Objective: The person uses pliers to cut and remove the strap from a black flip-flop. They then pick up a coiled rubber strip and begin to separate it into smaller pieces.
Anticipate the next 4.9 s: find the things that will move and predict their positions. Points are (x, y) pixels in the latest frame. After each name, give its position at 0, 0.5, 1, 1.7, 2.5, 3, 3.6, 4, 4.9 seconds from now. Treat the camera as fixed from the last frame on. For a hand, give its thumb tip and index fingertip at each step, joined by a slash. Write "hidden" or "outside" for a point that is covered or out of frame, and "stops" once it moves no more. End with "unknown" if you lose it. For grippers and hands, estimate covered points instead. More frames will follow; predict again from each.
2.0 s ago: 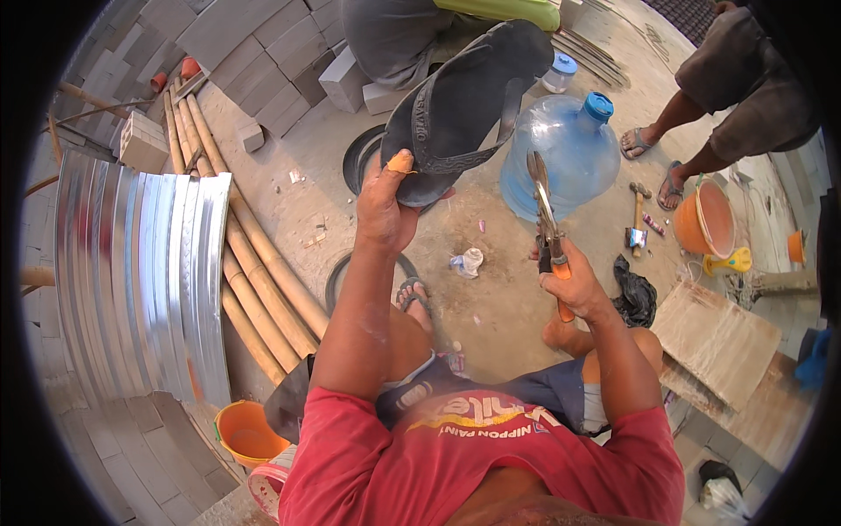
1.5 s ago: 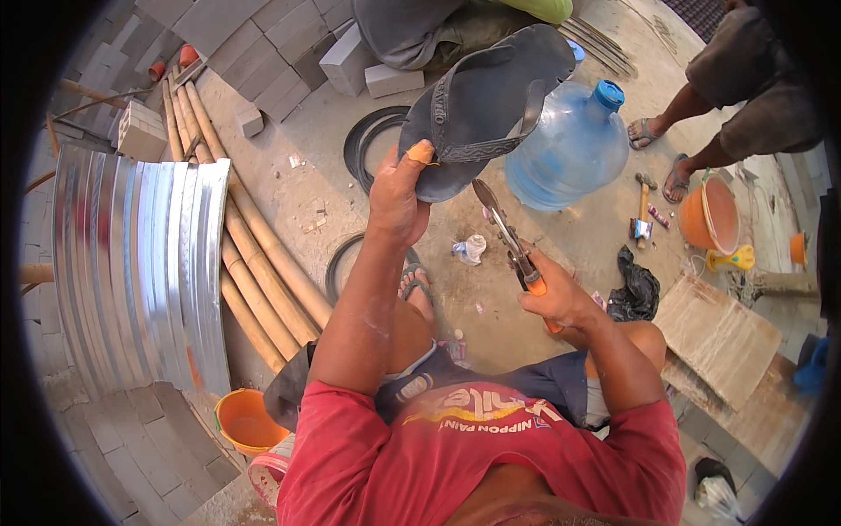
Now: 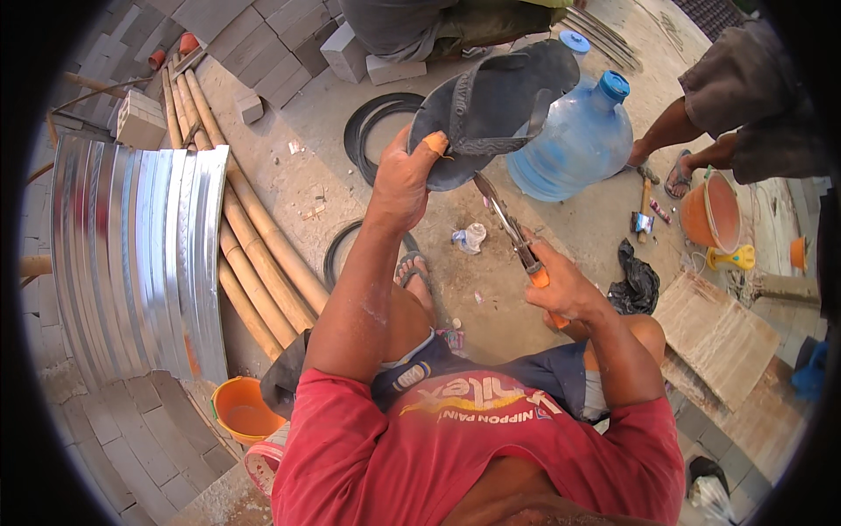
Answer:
black flip-flop: (491, 110) (482, 101) (488, 97) (469, 111) (472, 140) (481, 144) (481, 142) (478, 144) (474, 157)
orange-handled cutting pliers: (518, 243) (513, 241) (517, 239) (508, 244) (514, 255) (514, 258) (514, 259) stops
left hand: (440, 132)/(443, 119) (428, 134)/(428, 117) (432, 133)/(438, 116) (409, 133)/(422, 125) (426, 150)/(433, 137) (433, 153)/(438, 139) (427, 149)/(438, 137) (424, 151)/(433, 143) (433, 158)/(438, 151)
right hand: (527, 291)/(524, 232) (520, 284)/(520, 233) (522, 284)/(524, 236) (519, 290)/(511, 246) (527, 298)/(516, 242) (528, 299)/(515, 261) (524, 294)/(519, 272) stops

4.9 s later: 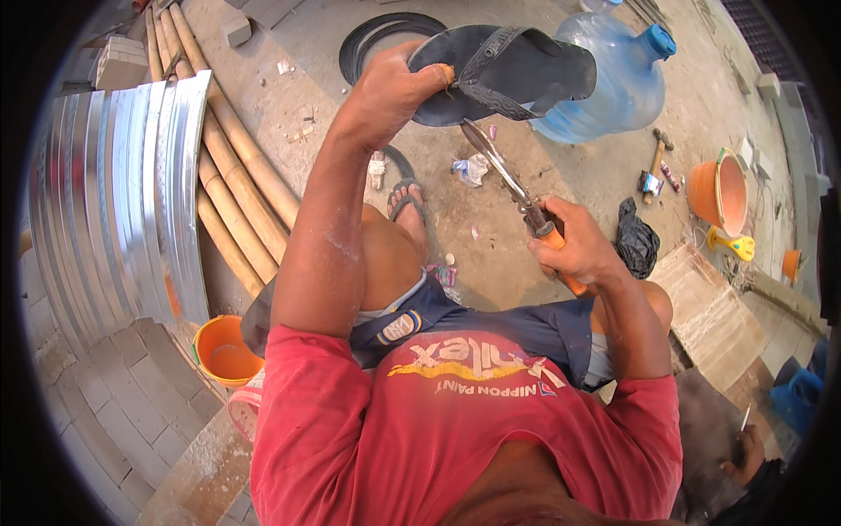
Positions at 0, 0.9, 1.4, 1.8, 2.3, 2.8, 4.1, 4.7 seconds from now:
black flip-flop: (502, 74) (500, 11) (504, 11) (514, 12) (522, 19) outside (541, 6) (534, 37)
orange-handled cutting pliers: (526, 204) (538, 179) (539, 179) (538, 183) (536, 181) (514, 207) (502, 222) (502, 222)
left hand: (452, 68)/(457, 63) (438, 31)/(449, 21) (447, 32)/(451, 20) (457, 35)/(457, 19) (457, 40)/(462, 25) (403, 30)/(429, 22) (452, 23)/(472, 18) (453, 33)/(481, 39)
right hand: (534, 247)/(534, 221) (538, 229)/(545, 168) (537, 230)/(543, 165) (538, 231)/(544, 170) (538, 222)/(548, 196) (521, 234)/(536, 219) (535, 94)/(521, 97) (549, 162)/(549, 140)

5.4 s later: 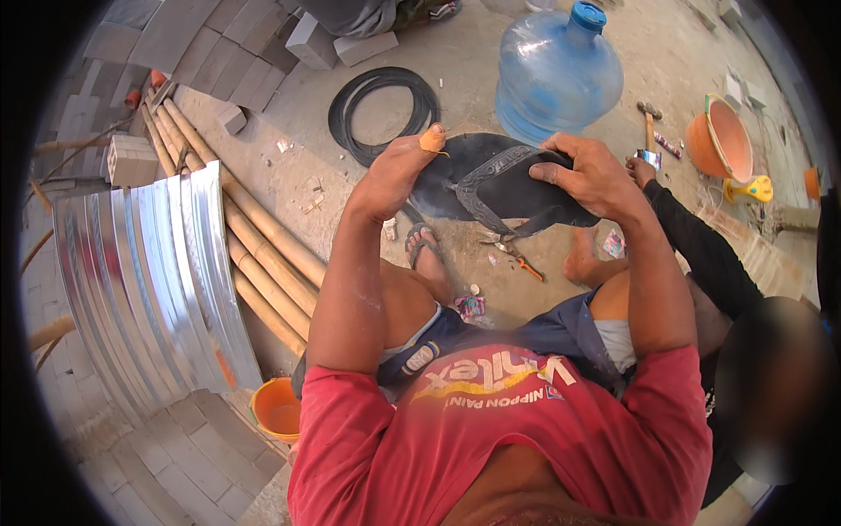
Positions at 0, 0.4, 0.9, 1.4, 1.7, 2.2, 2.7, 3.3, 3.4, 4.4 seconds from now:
black flip-flop: (505, 181) (527, 136) (531, 146) (528, 156) (539, 144) (508, 170) (489, 189) (456, 120) (454, 121) (403, 83)
left hand: (433, 120)/(452, 150) (393, 101)/(415, 113) (396, 113)/(407, 121) (396, 131)/(399, 138) (392, 130)/(397, 137) (394, 132)/(397, 129) (445, 159)/(443, 144) (406, 128)/(406, 117) (406, 129)/(406, 117) (347, 111)/(364, 109)
right hand: (536, 169)/(541, 157) (564, 133)/(566, 138) (569, 137)/(573, 121) (561, 142)/(561, 128) (575, 133)/(577, 120) (542, 154)/(544, 150) (529, 159)/(529, 159) (536, 252)/(543, 213) (522, 262)/(523, 215) (522, 266)/(526, 247)

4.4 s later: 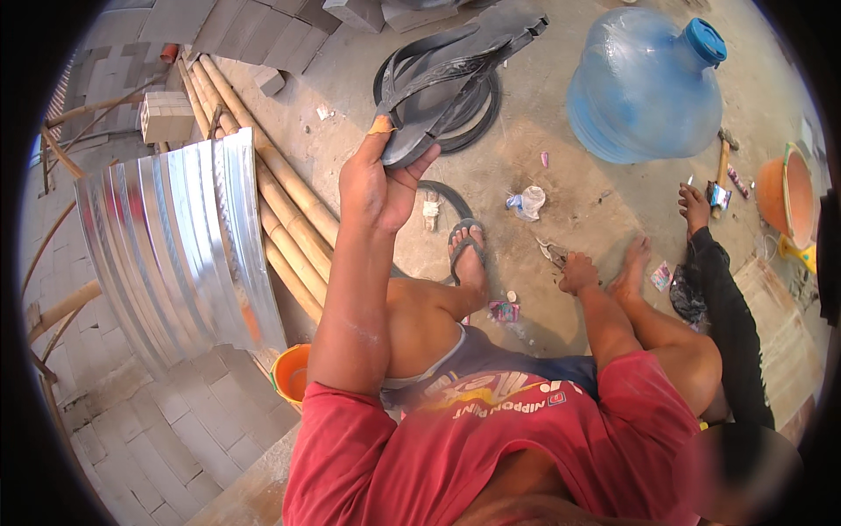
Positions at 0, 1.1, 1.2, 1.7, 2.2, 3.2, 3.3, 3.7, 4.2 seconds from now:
black flip-flop: (453, 82) (414, 74) (423, 87) (504, 121) (496, 134) (502, 147) (503, 147) (502, 131) (507, 140)
orange-handled cutting pliers: (557, 259) (523, 306) (522, 310) (536, 310) (529, 316) (522, 338) (523, 338) (523, 323) (521, 337)
left hand: (377, 116)/(400, 111) (337, 132)/(359, 112) (344, 136)/(368, 119) (405, 136)/(432, 112) (426, 148)/(437, 110) (430, 161)/(434, 114) (430, 160)/(434, 113) (422, 149)/(428, 107) (434, 155)/(440, 113)
right hand: (564, 280)/(572, 259) (563, 311)/(554, 273) (564, 314)/(557, 275) (574, 325)/(572, 281) (571, 327)/(565, 256) (560, 329)/(568, 308) (560, 328)/(568, 307) (552, 326)/(555, 293) (552, 330)/(564, 304)

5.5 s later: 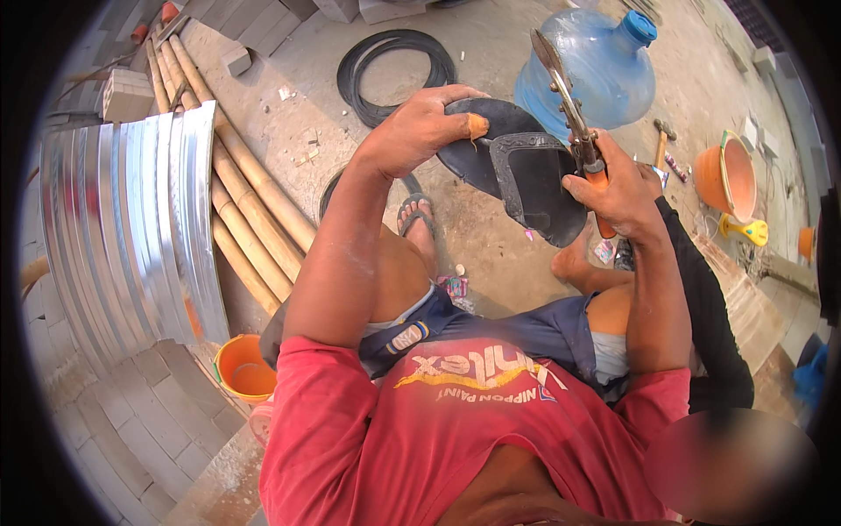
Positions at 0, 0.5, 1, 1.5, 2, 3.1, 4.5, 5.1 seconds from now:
black flip-flop: (518, 166) (550, 120) (559, 130) (543, 123) (547, 131) (558, 140) (509, 225) (513, 215)
orange-handled cutting pliers: (577, 131) (613, 111) (626, 110) (596, 109) (611, 105) (611, 111) (560, 101) (549, 112)
left hand: (492, 126)/(495, 110) (474, 83)/(491, 85) (503, 98)/(501, 101) (487, 96)/(488, 102) (484, 97)/(484, 102) (483, 94)/(489, 93) (521, 176)/(511, 171) (458, 91)/(442, 95)
right hand: (570, 179)/(578, 145) (592, 149)/(597, 122) (601, 150)/(611, 120) (587, 157)/(612, 112) (593, 157)/(608, 118) (598, 148)/(597, 122) (564, 160)/(578, 125) (551, 158)/(561, 137)

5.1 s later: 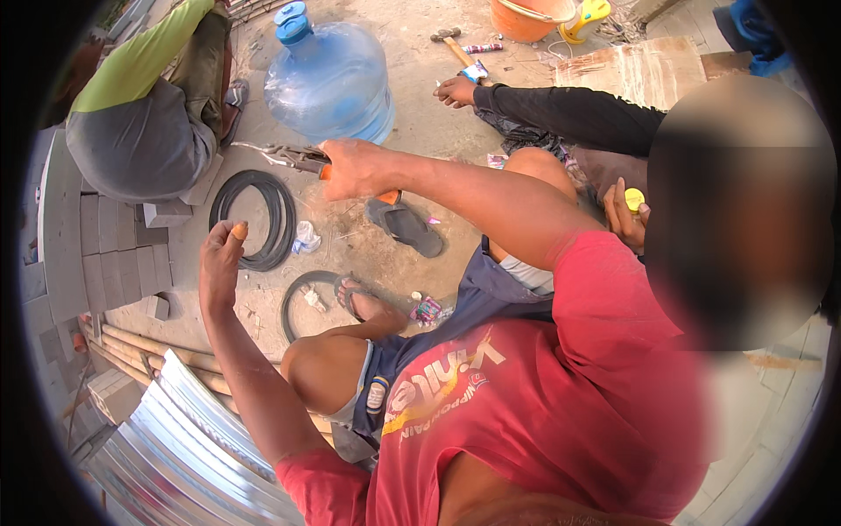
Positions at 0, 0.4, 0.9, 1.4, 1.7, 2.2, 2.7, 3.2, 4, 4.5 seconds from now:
orange-handled cutting pliers: (305, 162) (375, 207) (380, 215) (392, 249) (365, 234) (345, 164) (365, 145) (361, 165) (349, 161) (336, 168)
thin black coil: (323, 312) (323, 312) (323, 312) (323, 312) (323, 312) (323, 312) (323, 312) (337, 316) (287, 316) (200, 246)
left hand: (245, 220)/(246, 229) (259, 251)/(258, 246) (270, 225)/(272, 222) (314, 203)/(311, 197) (302, 206)/(300, 202) (275, 330)/(280, 326) (375, 335)/(367, 329) (380, 333)/(375, 329) (262, 331)/(256, 329) (201, 292)/(204, 272)
right hand: (335, 187)/(336, 161) (398, 210)/(403, 192) (393, 231)/(401, 217) (374, 249)/(379, 244) (344, 240)/(341, 223) (360, 191)/(344, 165) (383, 171)/(362, 153) (380, 195)/(363, 171) (360, 196)/(354, 180) (344, 201)/(319, 158)

